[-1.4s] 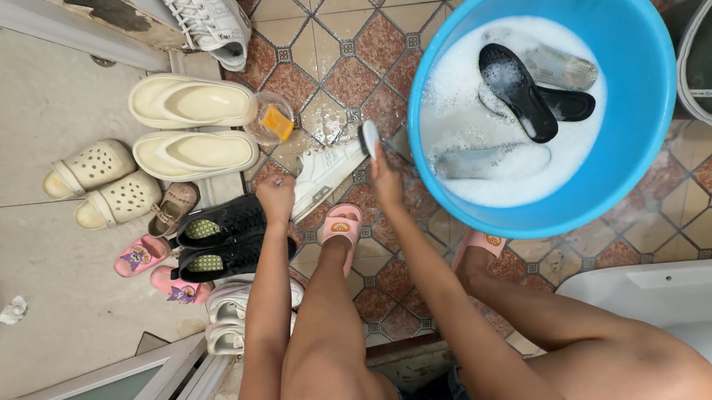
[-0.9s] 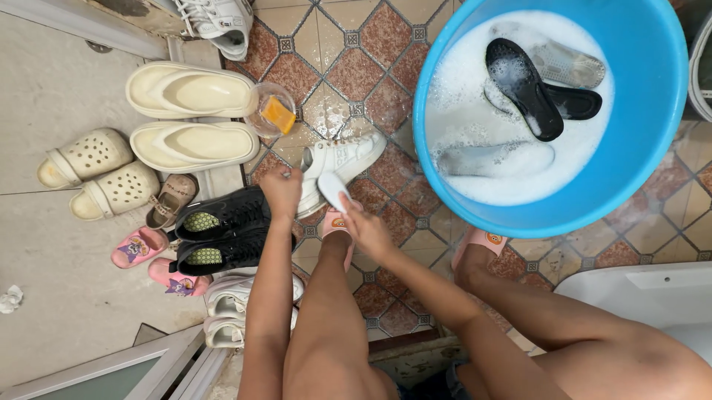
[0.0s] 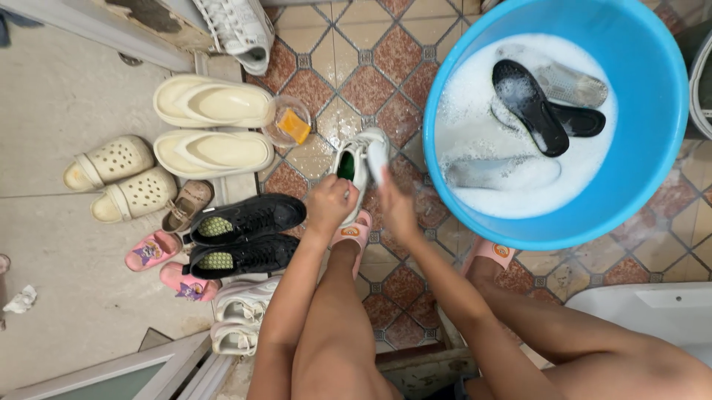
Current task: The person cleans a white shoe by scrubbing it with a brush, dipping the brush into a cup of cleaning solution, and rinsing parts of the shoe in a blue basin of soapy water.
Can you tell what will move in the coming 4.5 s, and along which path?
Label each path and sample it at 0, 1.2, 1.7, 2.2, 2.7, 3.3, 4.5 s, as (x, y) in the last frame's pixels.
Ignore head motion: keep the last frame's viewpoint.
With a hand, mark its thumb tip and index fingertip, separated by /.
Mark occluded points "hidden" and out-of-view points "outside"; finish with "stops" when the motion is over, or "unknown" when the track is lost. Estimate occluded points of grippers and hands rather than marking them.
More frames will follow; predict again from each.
white sneaker with green lining: (356, 167) (349, 144) (352, 162) (354, 152) (363, 153) (366, 163) (376, 153)
white scrub brush with dark bristles: (378, 161) (367, 166) (389, 147) (479, 122) (359, 174) (351, 181) (399, 175)
left hand: (350, 183)/(346, 190) (331, 171)/(323, 178) (339, 191)/(334, 199) (341, 181)/(341, 184) (348, 180)/(348, 179) (348, 184)/(351, 180) (342, 199)/(343, 194)
right hand: (384, 188)/(388, 167) (370, 194)/(372, 170) (396, 171)/(399, 152) (476, 131)/(488, 113) (373, 191)/(371, 171) (365, 192)/(361, 174) (409, 199)/(410, 183)

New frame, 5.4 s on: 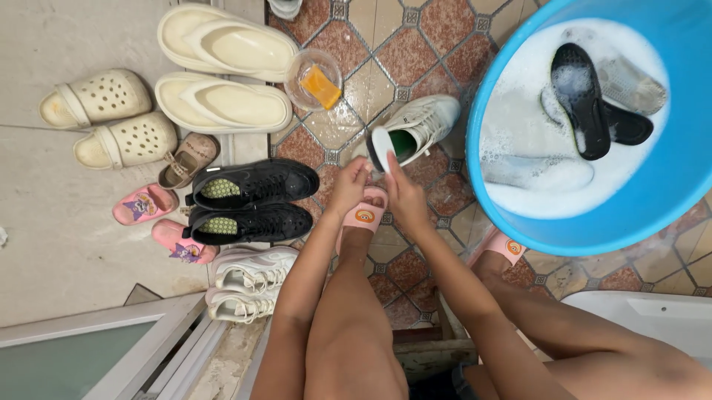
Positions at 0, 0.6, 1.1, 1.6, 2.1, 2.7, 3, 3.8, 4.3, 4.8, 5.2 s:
white sneaker with green lining: (414, 131) (424, 134) (414, 134) (425, 143) (419, 140) (397, 127) (417, 119) (424, 113) (422, 119) (392, 121) (363, 123)
white scrub brush with dark bristles: (382, 150) (400, 139) (407, 179) (403, 144) (413, 171) (521, 109) (496, 115) (401, 176) (507, 135) (513, 98) (522, 105)
left hand: (368, 169)/(373, 170) (387, 165)/(384, 166) (383, 167)/(385, 161) (387, 168)/(387, 165) (390, 167)/(390, 166) (351, 159)/(356, 161) (374, 175)/(377, 173) (370, 167)/(377, 162) (371, 162)/(380, 150) (377, 177)/(377, 177) (387, 177)/(389, 173)
right hand: (388, 179)/(392, 155) (406, 174)/(412, 148) (407, 205)/(413, 177) (406, 176)/(416, 149) (412, 201)/(419, 173) (510, 127)/(529, 113) (494, 130)/(504, 114) (406, 203)/(410, 185) (494, 167)/(517, 156) (497, 101)/(535, 98) (512, 125)/(535, 109)

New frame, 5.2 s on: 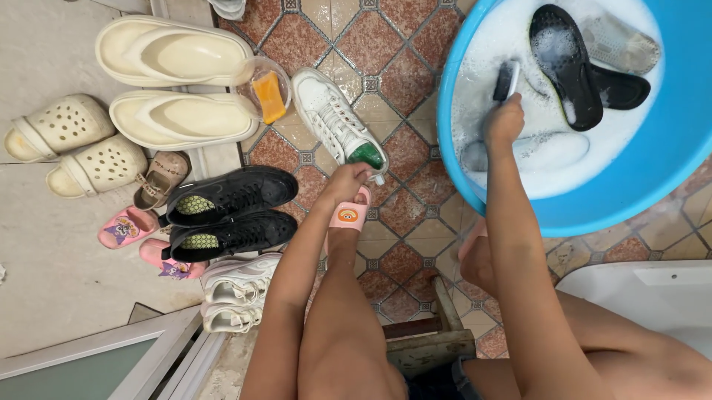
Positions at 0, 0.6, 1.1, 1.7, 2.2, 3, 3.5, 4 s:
white sneaker with green lining: (338, 122) (343, 126) (347, 131) (345, 136) (345, 140) (340, 140) (341, 141) (337, 133)
white scrub brush with dark bristles: (507, 82) (419, 169) (406, 157) (404, 153) (397, 187) (396, 156) (391, 192) (501, 90)
left hand: (369, 175)/(372, 171) (380, 165)/(382, 163) (391, 169)/(395, 166) (388, 170)/(395, 169) (383, 172)/(390, 168) (381, 170)/(387, 170) (377, 170)/(384, 168) (380, 147)/(382, 144)
right hand: (499, 105)/(522, 85) (414, 184)/(426, 159) (399, 181)/(409, 160) (397, 183)/(405, 162) (389, 202)/(401, 178) (389, 182)/(401, 161) (384, 209)/(394, 185) (486, 108)/(507, 91)

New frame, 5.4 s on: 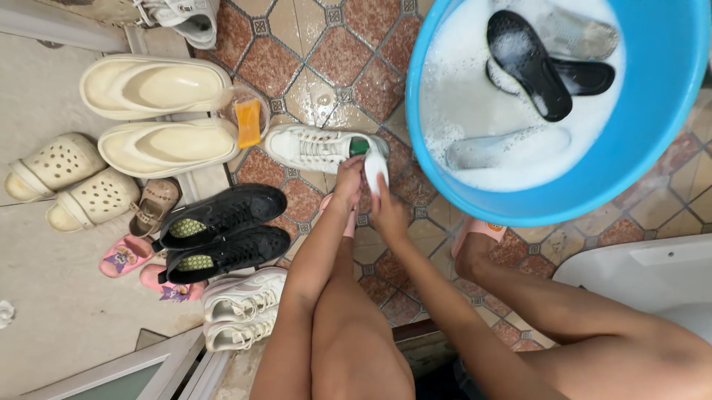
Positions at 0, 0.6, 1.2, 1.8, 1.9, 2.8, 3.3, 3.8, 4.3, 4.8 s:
white scrub brush with dark bristles: (376, 172) (376, 157) (387, 185) (447, 113) (439, 134) (374, 150) (387, 178) (376, 173) (382, 167) (413, 167)
left hand: (365, 161)/(370, 156) (360, 161)/(365, 160) (362, 161)/(366, 158) (378, 165)/(380, 149) (375, 165)/(378, 151) (366, 173)/(355, 133) (370, 173)/(359, 131) (371, 175)/(360, 133) (370, 176)/(360, 135) (381, 169)/(369, 148)
right hand: (374, 193)/(382, 171) (373, 184)/(380, 163) (387, 207)/(393, 182) (444, 133)/(453, 111) (444, 158)/(455, 135) (378, 179)/(382, 156) (386, 196)/(388, 175) (381, 191)/(384, 170) (384, 190)/(389, 170) (411, 193)/(422, 167)

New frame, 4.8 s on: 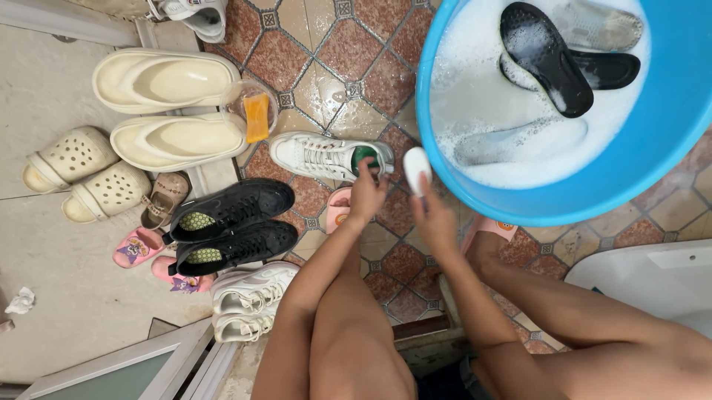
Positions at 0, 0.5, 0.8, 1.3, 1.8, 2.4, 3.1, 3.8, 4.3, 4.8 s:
white sneaker with green lining: (329, 157) (337, 153) (365, 154) (382, 187) (328, 223) (326, 184) (376, 126) (355, 114) stops
white scrub brush with dark bristles: (417, 171) (435, 154) (438, 176) (526, 199) (540, 234) (485, 180) (361, 127) (293, 101) (285, 97) (282, 89)
clear plastic cup with orange soap: (251, 111) (251, 111) (251, 111) (251, 111) (251, 111) (251, 111) (251, 111) (268, 88) stops
left hand: (385, 173)/(374, 151) (384, 154)/(376, 157) (386, 192)/(389, 176) (410, 215)/(431, 212) (414, 223)/(431, 214) (390, 203)/(395, 189) (364, 174)/(365, 171) (276, 101)/(263, 96) (282, 110)/(265, 101) (280, 113)/(266, 103)
right hand: (415, 197)/(426, 171) (420, 180)/(422, 172) (423, 175)/(403, 174) (464, 205)/(461, 189) (463, 264)/(496, 183) (435, 208)/(434, 161) (357, 156)/(377, 143) (302, 114)/(300, 101) (295, 111)/(292, 94) (289, 99)/(287, 87)

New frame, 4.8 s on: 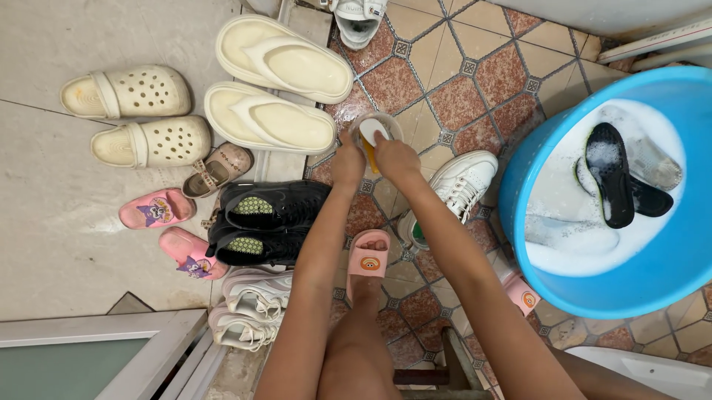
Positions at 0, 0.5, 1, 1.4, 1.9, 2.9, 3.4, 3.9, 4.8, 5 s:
white sneaker with green lining: (456, 191) (456, 191) (456, 191) (456, 191) (456, 191) (456, 191) (456, 191) (456, 191) (447, 211) (451, 201)
white scrub brush with dark bristles: (374, 133) (381, 135) (391, 149) (391, 128) (394, 130) outside (501, 217) (458, 207) (592, 308) (599, 301)
clear plastic cup with orange soap: (376, 139) (377, 136) (377, 136) (377, 136) (397, 128) outside (439, 208) (385, 110) (381, 121) (381, 121)
left hand: (356, 149)/(344, 133) (342, 135)/(336, 133) (324, 133)/(329, 153) (355, 168)/(355, 137) (385, 156)/(380, 143) (460, 388)/(468, 376) (415, 213)/(399, 189) (379, 139)/(363, 117) (421, 189)/(424, 186) (425, 183)/(431, 178)
right hand: (378, 146)/(378, 132) (389, 156)/(387, 137) (398, 168)/(396, 152) (400, 148)/(397, 130) (404, 148)/(402, 128) outside (495, 244)/(505, 207) (463, 216)/(455, 217) (586, 319)/(577, 312) (592, 316)/(583, 310)

